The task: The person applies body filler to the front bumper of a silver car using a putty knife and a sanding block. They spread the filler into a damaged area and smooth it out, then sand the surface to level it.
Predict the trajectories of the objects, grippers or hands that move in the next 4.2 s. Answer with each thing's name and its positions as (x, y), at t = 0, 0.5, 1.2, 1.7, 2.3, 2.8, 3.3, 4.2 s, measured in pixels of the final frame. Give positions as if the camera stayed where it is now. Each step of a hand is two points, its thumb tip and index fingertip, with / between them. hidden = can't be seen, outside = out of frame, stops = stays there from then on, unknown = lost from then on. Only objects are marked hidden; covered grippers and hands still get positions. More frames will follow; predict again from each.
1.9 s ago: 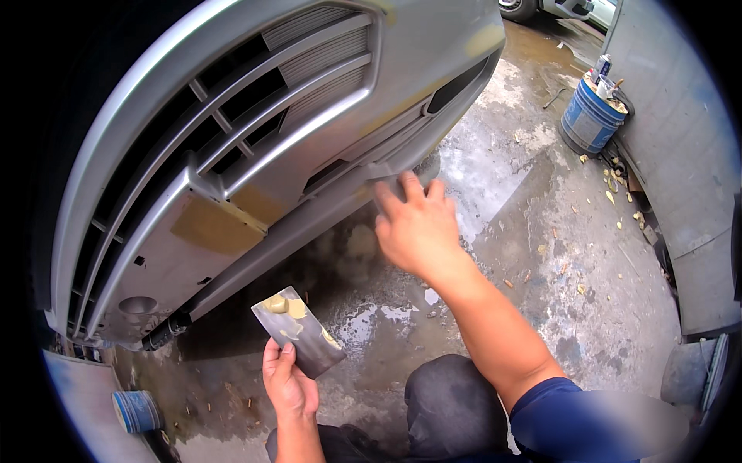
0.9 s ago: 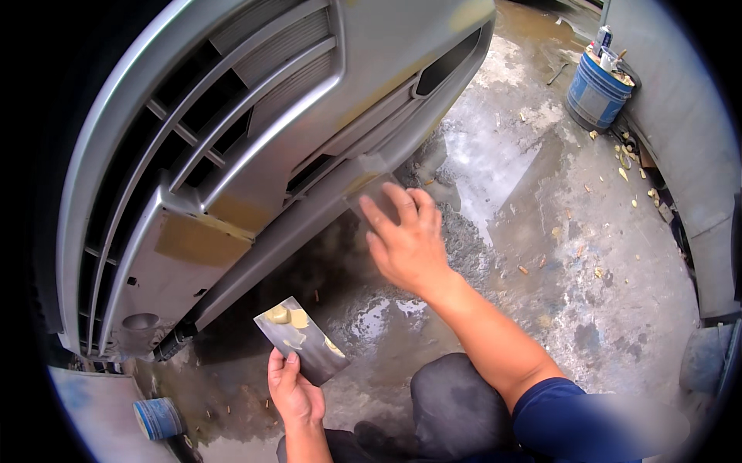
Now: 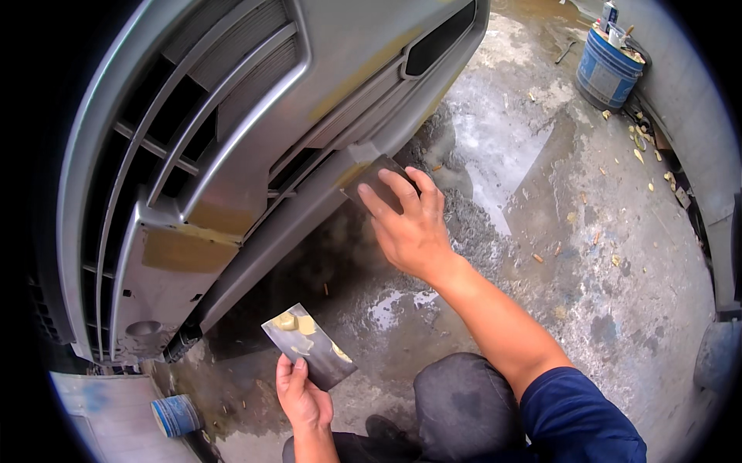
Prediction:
dark rectangular filler spreader: (374, 186) (387, 193) (398, 186) (371, 195) (368, 193) (371, 193) (385, 184) (333, 257)
left hand: (301, 360)/(294, 343) (302, 360)/(297, 342) (288, 356)/(284, 334) (292, 357)/(287, 337) (294, 357)/(289, 337) (295, 357)/(290, 336) (295, 357)/(289, 336) (299, 348)/(293, 327)
right hand: (382, 218)/(365, 192) (386, 235)/(378, 201) (392, 203)/(401, 169) (364, 208)/(377, 173) (368, 216)/(373, 177) (363, 216)/(372, 177) (366, 217)/(377, 178) (364, 303)/(346, 266)

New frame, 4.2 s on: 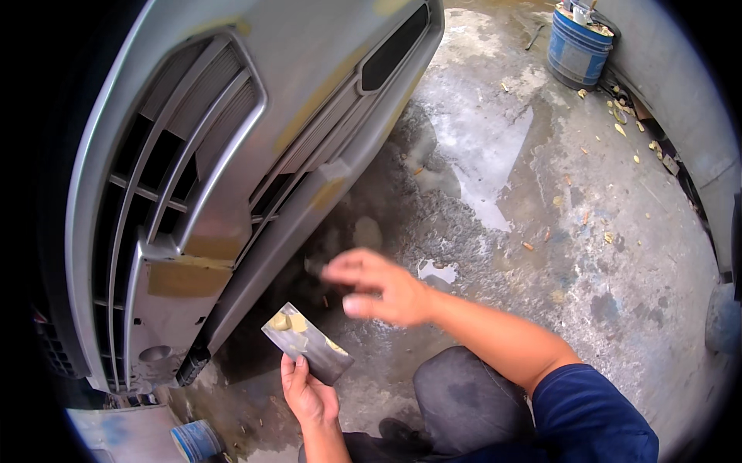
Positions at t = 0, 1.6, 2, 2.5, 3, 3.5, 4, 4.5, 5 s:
dark rectangular filler spreader: (319, 270) (370, 171) (384, 171) (362, 183) (359, 187) (365, 190) (358, 204) (342, 220) (356, 223)
right hand: (352, 309)/(332, 277) (331, 174)/(395, 166) (350, 166)/(399, 176) (322, 176)/(385, 184) (324, 189)/(382, 182) (351, 171)/(361, 189) (340, 189)/(335, 206) (325, 206)/(337, 216) (327, 234)/(362, 219)

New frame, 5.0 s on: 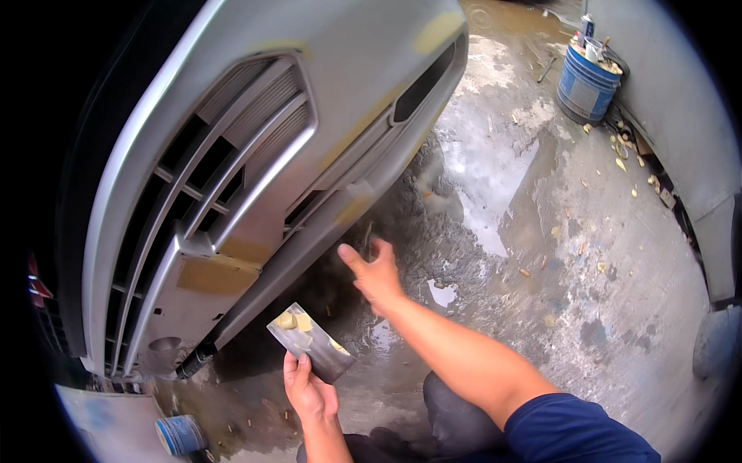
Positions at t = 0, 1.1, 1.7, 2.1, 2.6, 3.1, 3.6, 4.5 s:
metal putty plate with yellow filler: (311, 343) (339, 316) (378, 295) (373, 305) (372, 310) (368, 306) stops
dark rectangular filler spreader: (368, 242) (425, 202) (371, 170) (344, 185) (338, 192) (353, 190) (350, 178) (373, 146)
left hand: (304, 355)/(298, 338) (338, 330)/(329, 316) (369, 304)/(367, 292) (365, 313)/(363, 301) (361, 313)/(359, 301) (359, 313)/(357, 301) stops
right hand: (341, 249)/(372, 238) (439, 235)/(424, 205) (381, 208)/(353, 178) (355, 219)/(323, 195) (349, 225)/(317, 203) (361, 225)/(329, 196) (364, 215)/(332, 187) (384, 183)/(354, 159)

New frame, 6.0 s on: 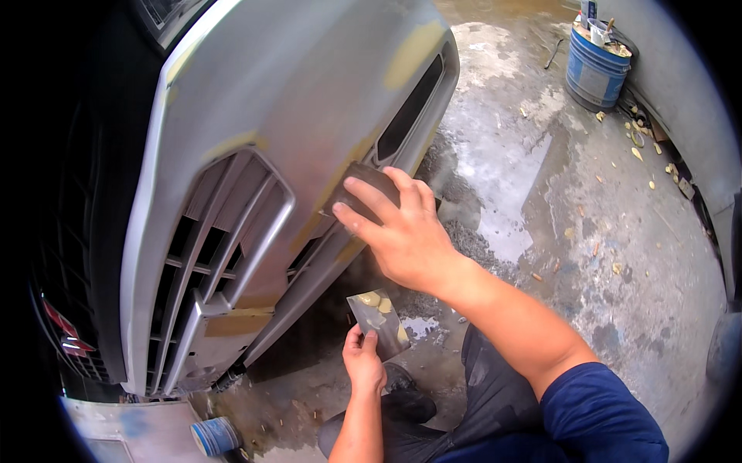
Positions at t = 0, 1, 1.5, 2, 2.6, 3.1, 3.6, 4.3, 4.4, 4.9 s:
metal putty plate with yellow filler: (379, 323) (376, 327) (376, 326) (376, 326) (375, 326) (377, 326) (375, 327) (353, 343) (348, 348) (326, 369)
dark rectangular filler spreader: (363, 196) (349, 219) (368, 199) (381, 164) (396, 153) (397, 133) (381, 174) (344, 215) (346, 227) (331, 234)
left hand: (371, 331)/(369, 321) (369, 333)/(367, 323) (369, 335)/(366, 324) (370, 335)/(367, 325) (369, 335)/(366, 324) (371, 336)/(368, 324) (369, 337)/(366, 326) (349, 354)/(343, 342) (344, 361)/(337, 348) (321, 383)/(313, 370)
right hand: (383, 233)/(345, 210) (362, 248)/(331, 235) (378, 227)/(350, 213) (392, 200)/(364, 185) (402, 182)/(379, 164) (404, 169)/(382, 147) (385, 207)/(360, 187) (350, 250)/(328, 227) (348, 258)/(325, 237) (338, 266)/(313, 247)

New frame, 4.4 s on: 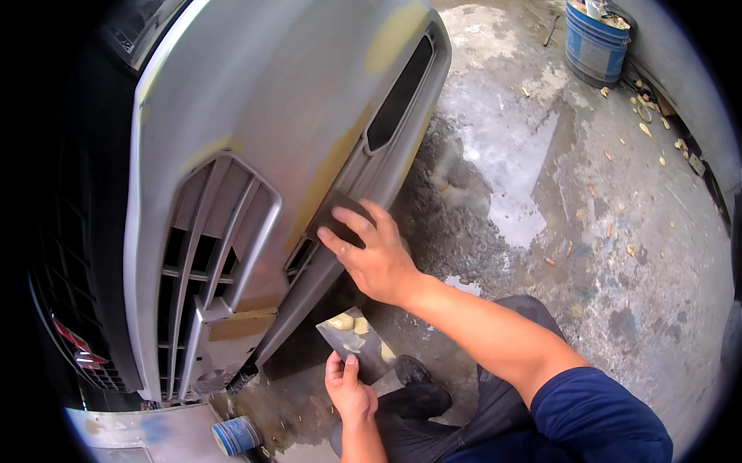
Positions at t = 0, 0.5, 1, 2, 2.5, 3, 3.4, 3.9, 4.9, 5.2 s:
metal putty plate with yellow filler: (356, 344) (334, 366) (327, 369) (324, 360) (340, 361) (346, 356) (348, 355) (344, 357) stops
dark rectangular filler spreader: (342, 222) (327, 230) (332, 234) (384, 199) (360, 160) (366, 163) (356, 171) (363, 156) (328, 213) (335, 219)
left hand: (352, 357)/(344, 344) (330, 381)/(322, 368) (323, 386)/(312, 370) (320, 377)/(311, 358) (335, 374)/(330, 361) stops
right hand: (347, 254)/(320, 234) (337, 263)/(308, 246) (337, 264)/(315, 246) (391, 237)/(372, 197) (366, 208)/(342, 166) (374, 209)/(354, 166) (363, 216)/(338, 177) (362, 201)/(349, 155) (355, 247)/(310, 226) (361, 254)/(316, 232)

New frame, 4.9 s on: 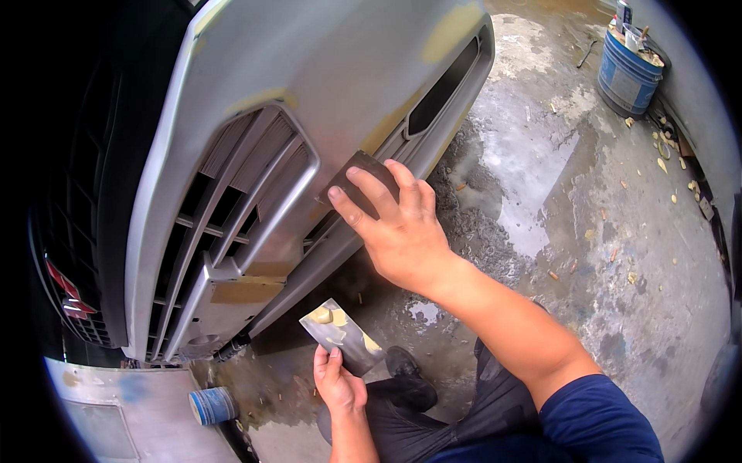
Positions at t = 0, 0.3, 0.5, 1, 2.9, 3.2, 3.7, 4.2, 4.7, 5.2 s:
metal putty plate with yellow filler: (342, 336) (342, 337) (344, 334) (347, 333) (344, 334) (342, 333) (345, 334) (348, 331) (352, 330) (349, 313)
dark rectangular filler spreader: (361, 186) (366, 194) (360, 194) (380, 173) (389, 170) (411, 144) (423, 117) (429, 110) (416, 128) (408, 319)
left hand: (335, 350)/(331, 335) (337, 350)/(331, 335) (339, 349)/(334, 333) (340, 346)/(335, 332) (339, 346)/(333, 330) (338, 346)/(333, 331) (338, 347)/(332, 331) (341, 344)/(334, 328) (345, 342)/(339, 326) (346, 331)/(340, 310)
right hand: (380, 225)/(341, 196) (385, 233)/(346, 203) (378, 234)/(341, 203) (399, 213)/(364, 182) (383, 217)/(368, 175) (406, 189)/(398, 144) (422, 163)/(414, 118) (429, 153)/(421, 110) (423, 169)/(406, 128) (433, 350)/(404, 334)

